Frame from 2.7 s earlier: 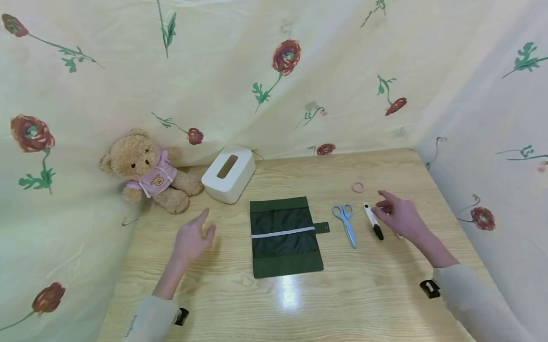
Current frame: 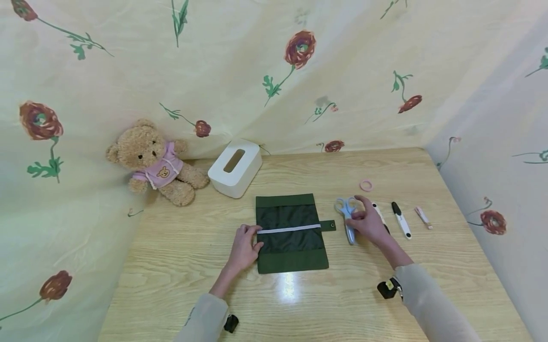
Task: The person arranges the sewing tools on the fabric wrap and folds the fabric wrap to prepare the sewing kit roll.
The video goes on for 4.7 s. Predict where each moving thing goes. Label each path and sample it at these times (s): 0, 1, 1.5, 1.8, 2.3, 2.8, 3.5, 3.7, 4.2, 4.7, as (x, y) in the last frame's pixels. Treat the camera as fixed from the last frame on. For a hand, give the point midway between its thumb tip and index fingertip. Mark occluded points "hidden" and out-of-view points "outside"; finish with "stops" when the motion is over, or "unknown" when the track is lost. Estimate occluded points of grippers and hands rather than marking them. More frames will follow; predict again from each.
light blue scissors: (348, 218) (315, 207) (295, 206) (285, 204) (271, 204) (265, 206) (264, 211) (263, 214) (264, 218) (264, 223)
left hand: (271, 236) (271, 235) (271, 236) (271, 236) (271, 236) (270, 236) (270, 236) (270, 235) (270, 249) (270, 254)
right hand: (359, 209) (328, 199) (306, 197) (297, 195) (283, 195) (276, 195) (274, 201) (273, 204) (274, 210) (275, 212)

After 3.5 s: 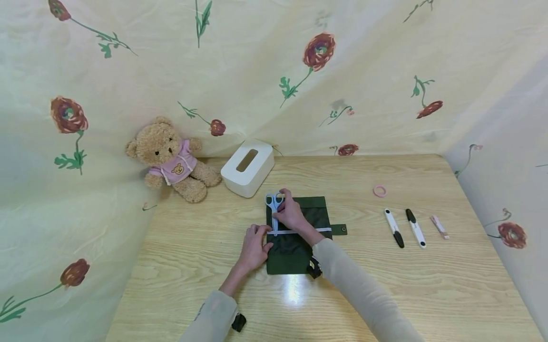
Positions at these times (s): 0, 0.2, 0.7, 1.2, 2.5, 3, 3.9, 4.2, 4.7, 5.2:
light blue scissors: (275, 212) (274, 215) (275, 219) (274, 224) (276, 230) stops
white thread snips with black cap: (394, 228) (394, 228) (394, 228) (394, 228) (394, 228) (394, 228) (395, 228) (394, 228) (393, 227) (379, 222)
left hand: (280, 237) (280, 236) (280, 250) (280, 255) (280, 252) (281, 238) (284, 236) (286, 236) (288, 236) (290, 236)
right hand: (285, 202) (284, 205) (285, 211) (286, 213) (301, 210) (387, 209) (403, 218) (400, 219) (397, 218) (384, 212)

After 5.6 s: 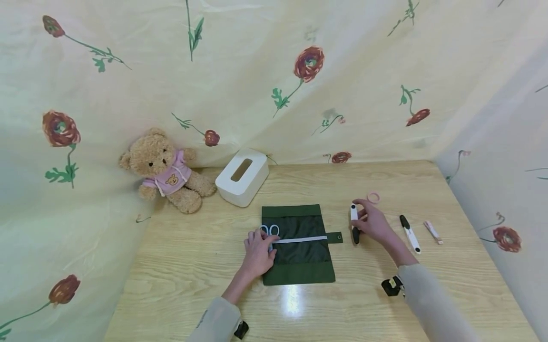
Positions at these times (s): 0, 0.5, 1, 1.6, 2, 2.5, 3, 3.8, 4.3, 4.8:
white thread snips with black cap: (355, 223) (325, 220) (305, 218) (287, 216) (284, 220) (283, 224) (283, 230) (283, 236) (283, 239) (284, 243)
right hand: (362, 212) (334, 209) (315, 208) (298, 206) (294, 210) (292, 213) (291, 218) (291, 224) (292, 228) (293, 230)

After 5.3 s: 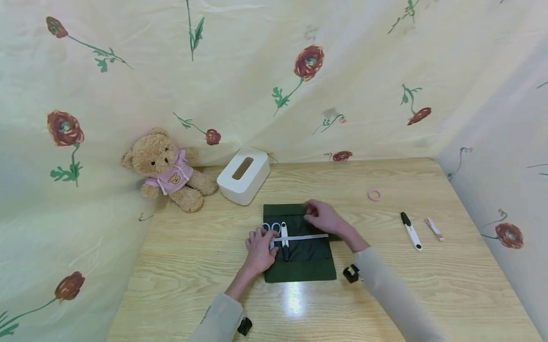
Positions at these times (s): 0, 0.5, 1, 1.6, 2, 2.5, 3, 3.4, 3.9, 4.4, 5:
white thread snips with black cap: (411, 231) (411, 231) (411, 231) (412, 230) (412, 230) (412, 230) (409, 230) (407, 230) (388, 227) (355, 222) (318, 218)
left hand: (287, 242) (286, 238) (285, 238) (286, 238) (286, 238) (286, 238) (288, 237) (298, 238) (302, 238) stops
right hand: (314, 212) (403, 208) (424, 219) (420, 220) (420, 220) (417, 221) (413, 220) (410, 220) (391, 215) (361, 209) (326, 205)

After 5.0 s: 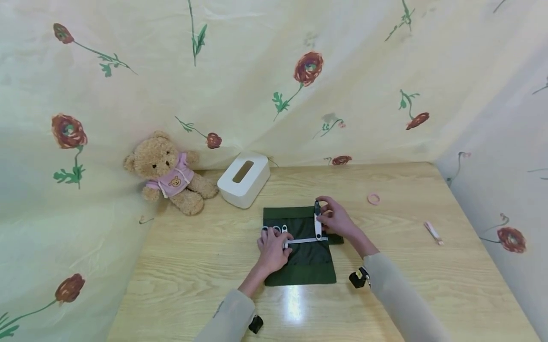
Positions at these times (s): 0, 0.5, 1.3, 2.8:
white thread snips with black cap: (318, 220) (302, 219) (296, 226) (295, 240)
right hand: (326, 209) (311, 207) (304, 213) (303, 228)

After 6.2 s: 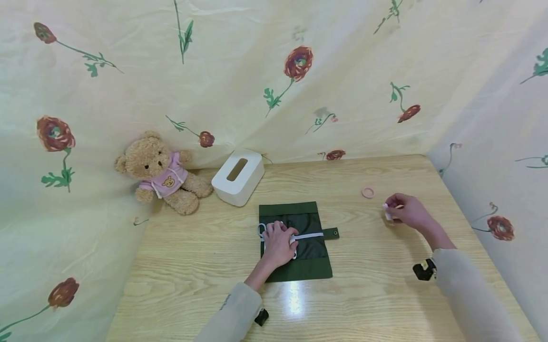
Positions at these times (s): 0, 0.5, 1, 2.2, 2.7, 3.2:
small pink sewing tool: (387, 212) (362, 213) (338, 214) (301, 225) stops
right hand: (394, 208) (370, 206) (346, 207) (309, 218) (308, 222) (308, 224)

